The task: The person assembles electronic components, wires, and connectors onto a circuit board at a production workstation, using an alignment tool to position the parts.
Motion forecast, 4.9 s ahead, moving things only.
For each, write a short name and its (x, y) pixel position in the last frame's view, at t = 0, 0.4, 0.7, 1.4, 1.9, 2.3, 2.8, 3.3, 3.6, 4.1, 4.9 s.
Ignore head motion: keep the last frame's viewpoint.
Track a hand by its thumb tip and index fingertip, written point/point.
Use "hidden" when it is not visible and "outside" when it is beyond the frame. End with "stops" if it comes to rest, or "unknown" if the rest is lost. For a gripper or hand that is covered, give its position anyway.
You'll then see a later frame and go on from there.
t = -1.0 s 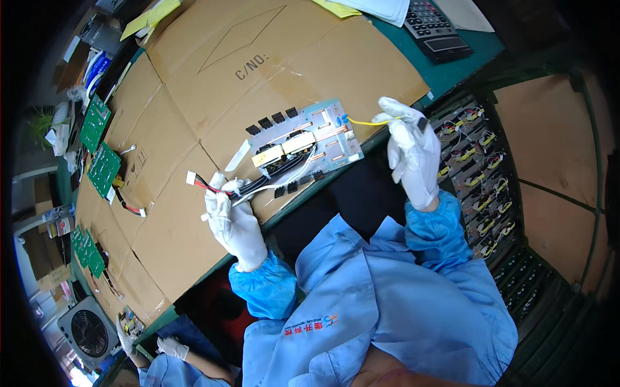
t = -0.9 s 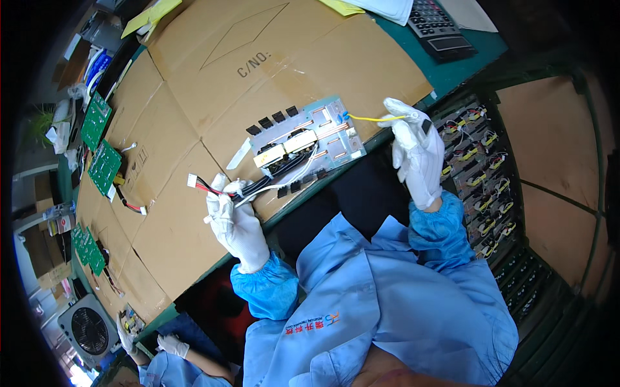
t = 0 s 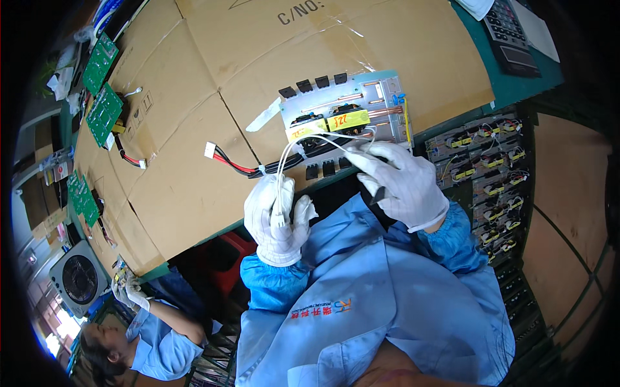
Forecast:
circuit board with yellow-taped transformers and attached wires: (346, 123) (347, 123) (344, 121) (344, 125) (344, 125) (343, 122) (343, 127) (345, 123) (341, 125) (345, 149) (343, 158)
flat metal blade tool: (378, 194) (372, 191) (411, 180) (490, 109) (493, 109) (492, 109) (488, 109) (480, 87) (480, 85) (478, 83) (311, 91)
left hand: (300, 198)/(292, 182) (287, 189)/(274, 175) (253, 204)/(242, 191) (269, 160)/(251, 127) (268, 158)/(258, 129) (273, 159)/(265, 128) (263, 158)/(261, 130) (327, 165)/(286, 116) (309, 165)/(281, 118) (306, 170)/(274, 122) (306, 171)/(275, 142)
right hand: (370, 179)/(356, 155) (360, 174)/(342, 160) (386, 165)/(374, 142) (466, 86)/(457, 63) (468, 87)/(455, 67) (467, 86)/(456, 67) (460, 89)/(453, 69) (451, 81)/(440, 64) (451, 81)/(440, 63) (450, 82)/(438, 63) (330, 102)/(322, 87)

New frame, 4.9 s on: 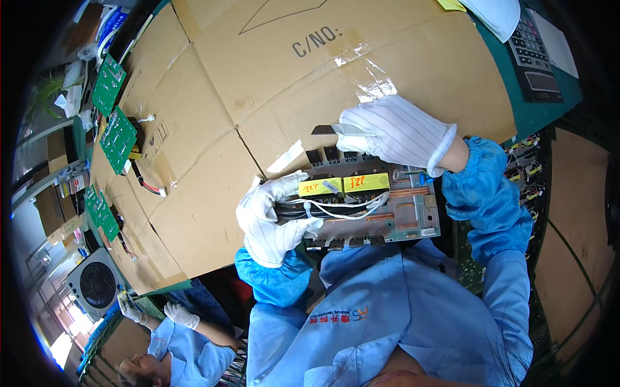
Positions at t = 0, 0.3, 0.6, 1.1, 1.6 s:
flat metal blade tool: (332, 129) (310, 134) (306, 134) (343, 124) (359, 76)
right hand: (352, 142)/(343, 124) (328, 147)/(338, 132) (324, 141)/(337, 129) (372, 149)/(351, 121) (359, 116)/(351, 118)

